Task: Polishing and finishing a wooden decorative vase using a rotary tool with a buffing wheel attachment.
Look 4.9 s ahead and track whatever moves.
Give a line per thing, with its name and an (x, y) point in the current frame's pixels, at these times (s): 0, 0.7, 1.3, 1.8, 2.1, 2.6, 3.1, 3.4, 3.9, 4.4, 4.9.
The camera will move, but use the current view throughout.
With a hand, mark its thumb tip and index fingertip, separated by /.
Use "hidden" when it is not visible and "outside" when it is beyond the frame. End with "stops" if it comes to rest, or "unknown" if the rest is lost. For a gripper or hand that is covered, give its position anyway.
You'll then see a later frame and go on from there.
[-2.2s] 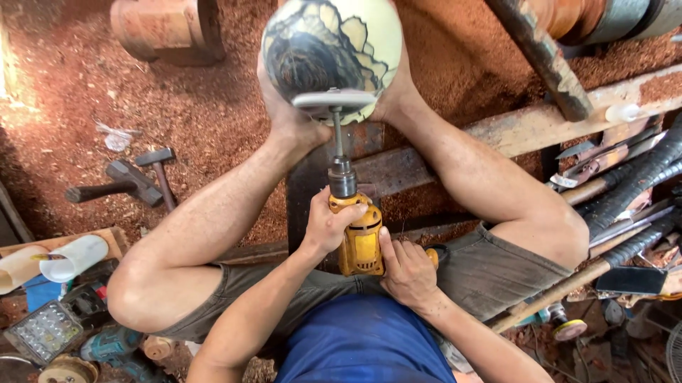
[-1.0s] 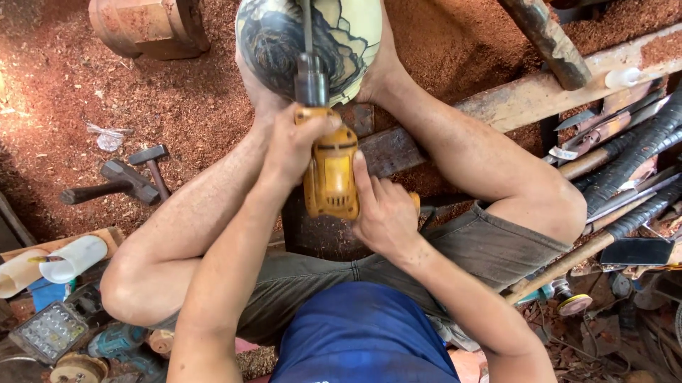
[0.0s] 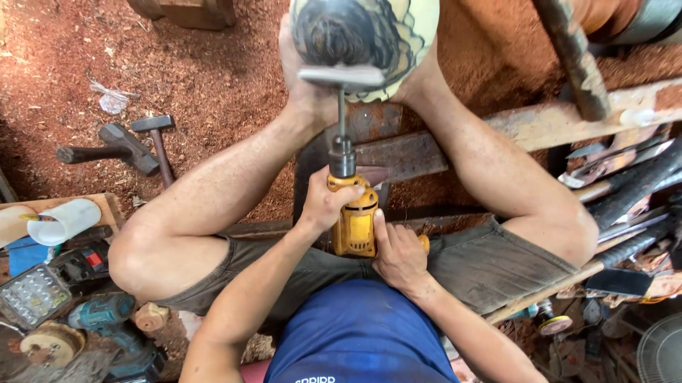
yellow electric drill with buffing wheel: (352, 197) (295, 189) (299, 174) (303, 176) (305, 180) (338, 150) (363, 177) (359, 177) (364, 181) (349, 149) (368, 185)
cream and black patterned wooden vase: (363, 34) (371, 42) (368, 38) (349, 25) (356, 13) (370, 38) stops
left hand: (358, 187)/(359, 178) (297, 180)/(298, 175) (300, 166)/(301, 159) (304, 172)/(304, 163) (305, 176)/(307, 167) (340, 131)/(339, 131) (367, 160)/(362, 157) (360, 157)/(360, 154) (365, 163)/(365, 160) (354, 133)/(351, 133) (371, 169)/(372, 161)
right hand: (382, 241)/(381, 210) outside outside outside (358, 86)/(356, 37) (377, 212)/(378, 165) (404, 236)/(399, 190) (401, 231)/(392, 187) (401, 240)/(394, 195) (401, 218)/(388, 167) (402, 250)/(402, 198)

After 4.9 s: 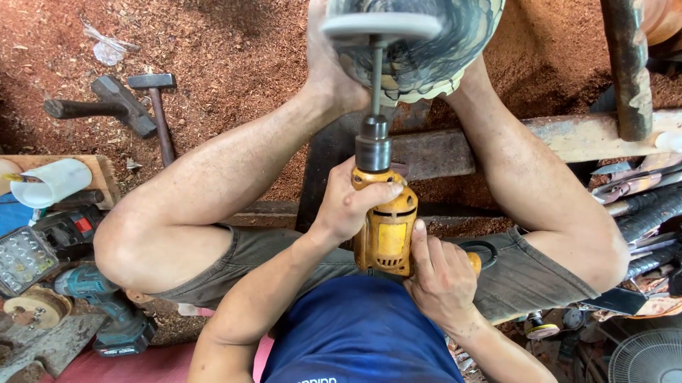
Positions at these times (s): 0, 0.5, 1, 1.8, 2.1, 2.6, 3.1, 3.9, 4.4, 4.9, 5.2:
yellow electric drill with buffing wheel: (384, 200) (378, 213) (384, 206) (378, 193) (382, 206) (384, 207) (378, 207) (389, 214) (375, 212) (398, 216) (362, 211)
left hand: (393, 188)/(393, 175) (385, 201)/(391, 182) (392, 196)/(395, 180) (386, 184)/(381, 176) (389, 194)/(388, 182) (391, 198)/(390, 183) (380, 198)/(383, 189) (400, 207)/(400, 192) (378, 201)/(381, 195) (409, 211)/(404, 199) (368, 203)/(369, 196)
right hand: (408, 269)/(421, 219) (413, 268)/(416, 228) (412, 265)/(420, 224) (412, 250)/(414, 213) (414, 246)/(416, 218) (414, 248)/(416, 218) (412, 247)/(410, 218) (414, 260)/(425, 229) (409, 265)/(406, 224) (412, 266)/(428, 234) (399, 262)/(395, 225)

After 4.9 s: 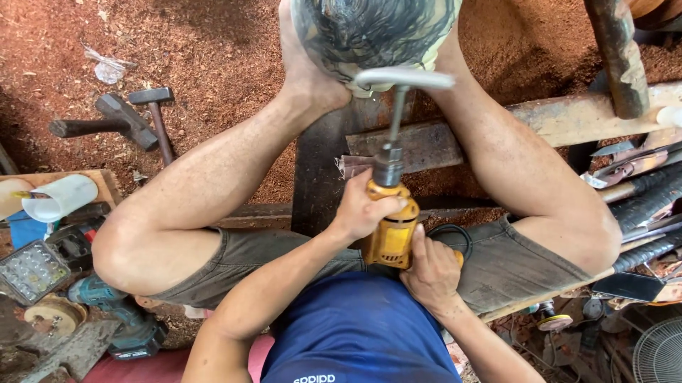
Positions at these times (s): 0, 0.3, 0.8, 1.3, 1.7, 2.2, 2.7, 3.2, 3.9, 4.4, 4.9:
yellow electric drill with buffing wheel: (391, 207) (356, 205) (360, 169) (376, 193) (377, 198) (372, 194) (373, 193) (372, 189) (378, 197) (371, 192) (374, 191)
left hand: (400, 202)/(396, 190) (361, 197)/(362, 190) (367, 158)/(366, 149) (382, 180)/(384, 169) (382, 187)/(381, 178) (378, 182)/(378, 172) stops
right hand: (411, 257)/(421, 224) (398, 254)/(388, 216) (408, 232)/(402, 187) (419, 248)/(412, 205) (417, 251)/(412, 210) (413, 246)/(406, 206) (415, 246)/(408, 204) (414, 242)/(408, 202) (416, 246)/(410, 208) (411, 242)/(409, 205) (417, 244)/(411, 205)

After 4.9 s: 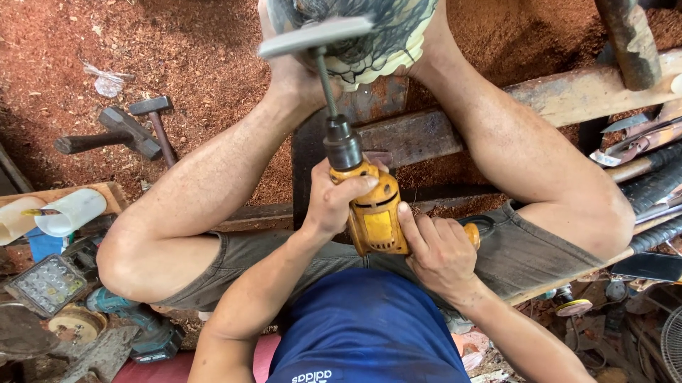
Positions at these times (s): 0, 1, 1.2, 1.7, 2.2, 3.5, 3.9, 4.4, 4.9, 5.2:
yellow electric drill with buffing wheel: (367, 191) (374, 199) (374, 199) (376, 198) (374, 190) (362, 189) (379, 196) (377, 179) (353, 171) (363, 165)
left hand: (370, 183)/(372, 170) (377, 189)/(379, 173) (377, 190)/(381, 170) (380, 190)/(382, 169) (379, 185)/(384, 169) (367, 177)/(369, 166) (383, 193)/(384, 170) (379, 179)/(378, 161) (352, 163)/(353, 145) (362, 154)/(358, 139)
right hand: (415, 243)/(404, 204) (417, 248)/(408, 209) (417, 249)/(408, 211) (416, 246)/(409, 209) (416, 228)/(409, 201) (409, 221)/(399, 192) (418, 233)/(416, 210) (420, 224)/(419, 214) (399, 227)/(399, 211) (405, 228)/(405, 220)

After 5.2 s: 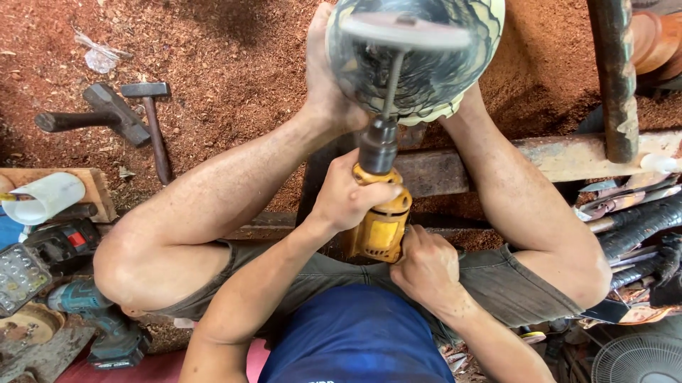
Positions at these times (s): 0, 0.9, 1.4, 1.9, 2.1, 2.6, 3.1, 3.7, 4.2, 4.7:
yellow electric drill with buffing wheel: (383, 196) (407, 191) (394, 196) (418, 198) (443, 202) (422, 203) (392, 203) (421, 195) (401, 208) (404, 207)
left hand: (393, 189)/(388, 173) (429, 182)/(418, 172) (412, 185)/(403, 175) (433, 198)/(436, 182) (453, 210)/(468, 181) (430, 208)/(442, 181) (397, 208)/(411, 179) (429, 199)/(442, 172) (410, 213)/(422, 189) (410, 210)/(421, 185)
right hand: (410, 259)/(411, 251) (431, 267)/(436, 258) (426, 269)/(433, 258) (452, 273)/(455, 267) (459, 282)/(471, 269) (462, 283)/(464, 271) (449, 277)/(445, 267) (451, 279)/(452, 267) (444, 281)/(443, 271) (441, 282)/(445, 268)

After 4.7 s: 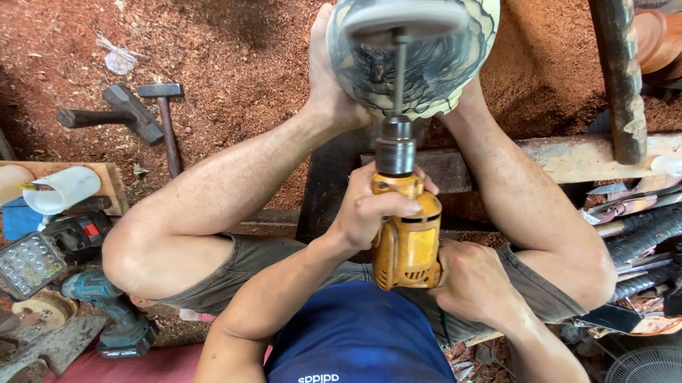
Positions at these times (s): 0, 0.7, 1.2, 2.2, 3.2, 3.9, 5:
yellow electric drill with buffing wheel: (404, 204) (414, 207) (401, 203) (402, 208) (392, 175) (377, 205) (397, 167)
left hand: (410, 205)/(421, 180) (421, 208)/(433, 184) (407, 205)/(418, 178) (404, 212)/(417, 188) (394, 179)/(413, 159) (382, 205)/(397, 180) (413, 167)/(428, 147)
right hand: (441, 280)/(445, 267) (441, 283)/(445, 268) (435, 275)/(440, 262) (438, 279)/(436, 267) (418, 266)/(427, 260) (411, 272)/(419, 270) (424, 256)/(425, 243)

